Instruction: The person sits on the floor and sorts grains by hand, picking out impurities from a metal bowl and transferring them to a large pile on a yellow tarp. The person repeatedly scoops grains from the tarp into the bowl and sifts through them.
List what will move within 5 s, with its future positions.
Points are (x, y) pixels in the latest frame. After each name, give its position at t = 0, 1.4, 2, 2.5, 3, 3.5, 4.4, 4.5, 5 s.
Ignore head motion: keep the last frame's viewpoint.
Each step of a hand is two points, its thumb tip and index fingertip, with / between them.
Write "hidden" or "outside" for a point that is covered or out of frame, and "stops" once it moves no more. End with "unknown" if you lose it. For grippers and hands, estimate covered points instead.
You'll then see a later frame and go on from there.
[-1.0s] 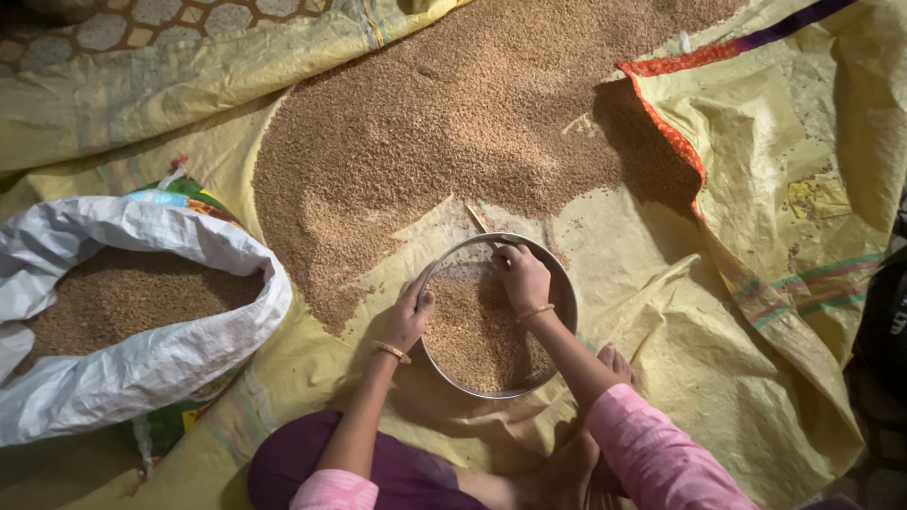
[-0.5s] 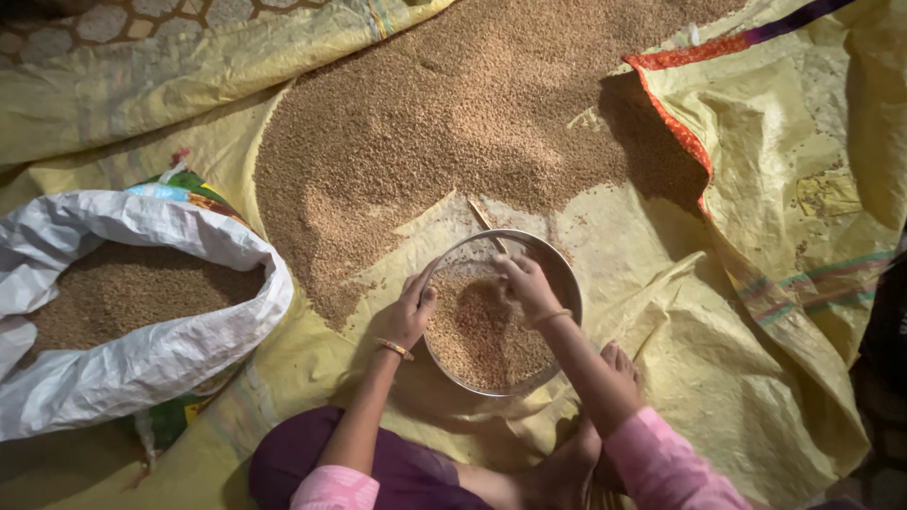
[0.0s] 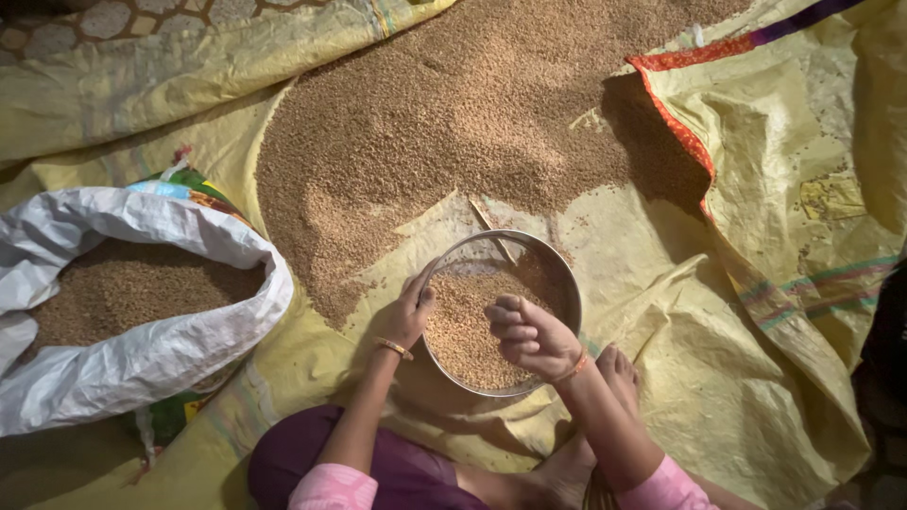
right hand: (525, 299)/(520, 305) (663, 266)/(682, 245) (538, 307)/(547, 296) (460, 336)/(478, 296) (502, 379)/(485, 366) (457, 354)/(432, 334) (534, 357)/(519, 362) (522, 368)/(507, 373) (484, 373)/(475, 373)

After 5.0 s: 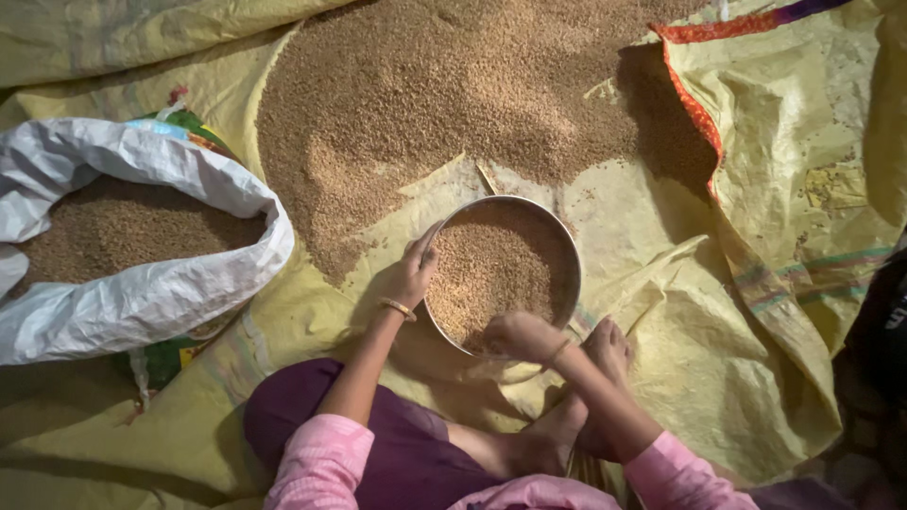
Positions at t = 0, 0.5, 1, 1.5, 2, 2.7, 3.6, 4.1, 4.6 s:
right hand: (488, 336)/(479, 336) (451, 325)/(456, 323) (513, 276)/(511, 276) (548, 284)/(541, 272) (511, 261)/(503, 236) (527, 292)/(509, 293) (502, 304)/(473, 285) (541, 332)/(525, 321) (491, 348)/(489, 342)

